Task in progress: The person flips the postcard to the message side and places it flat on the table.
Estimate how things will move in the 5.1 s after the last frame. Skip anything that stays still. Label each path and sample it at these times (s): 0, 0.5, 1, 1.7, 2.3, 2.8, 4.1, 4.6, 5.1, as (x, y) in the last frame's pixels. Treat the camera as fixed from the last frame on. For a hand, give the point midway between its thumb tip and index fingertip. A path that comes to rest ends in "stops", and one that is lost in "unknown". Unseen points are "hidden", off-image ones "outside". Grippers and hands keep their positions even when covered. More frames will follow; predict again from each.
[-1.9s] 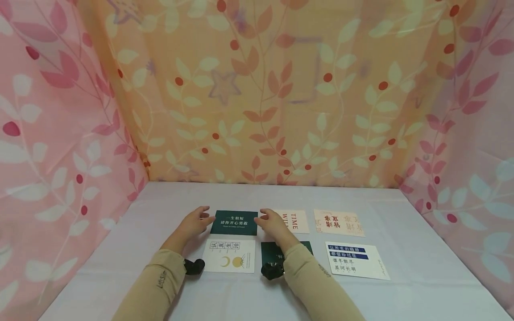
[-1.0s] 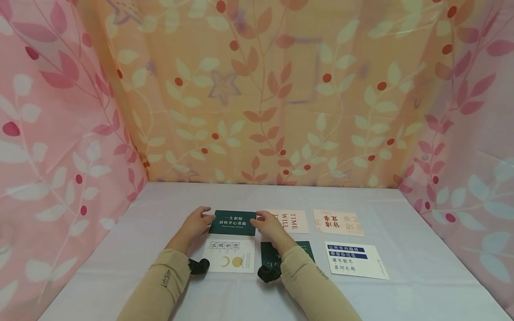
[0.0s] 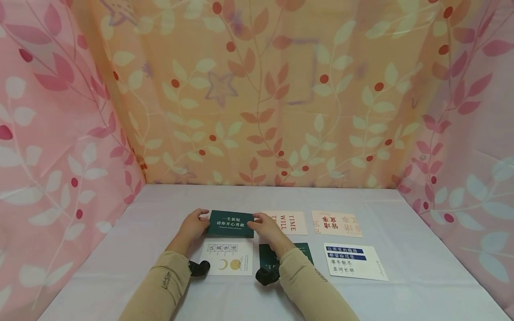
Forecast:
dark green postcard with white Chinese text and white back: (230, 224) (230, 224) (230, 223) (234, 221) (234, 219) (235, 217) stops

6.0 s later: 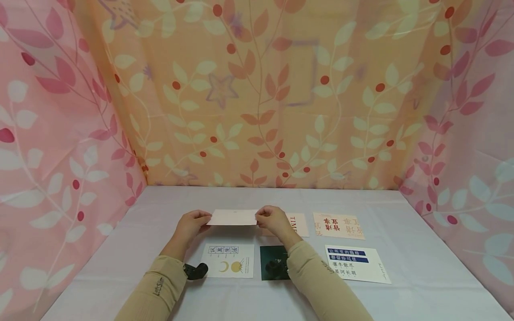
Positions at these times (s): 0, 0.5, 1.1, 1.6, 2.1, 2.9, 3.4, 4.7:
left hand: (209, 218) (209, 219) (207, 224) (208, 225) (207, 225) (207, 224) (207, 221) (231, 215)
right hand: (254, 218) (256, 220) (255, 222) (254, 224) (252, 229) (252, 229) (256, 224) (281, 217)

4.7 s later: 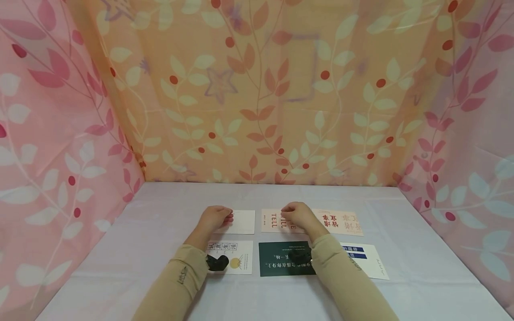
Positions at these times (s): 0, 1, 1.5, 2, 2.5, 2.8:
left hand: (229, 212) (247, 212) (251, 214) (253, 214) stops
right hand: (280, 214) (302, 213) (305, 215) stops

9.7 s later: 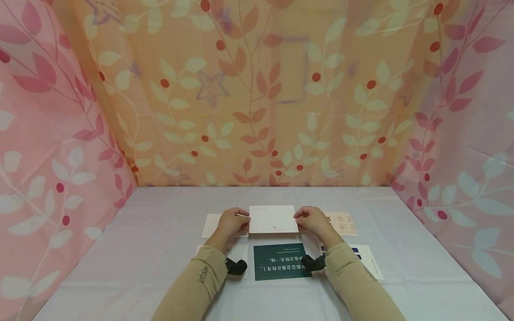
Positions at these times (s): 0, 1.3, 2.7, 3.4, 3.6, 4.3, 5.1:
left hand: (248, 218) (247, 218) (250, 219) (252, 219) (252, 219) (253, 219) (273, 217)
right hand: (295, 220) (297, 221) (294, 226) (296, 225) (297, 225) (306, 219) (327, 217)

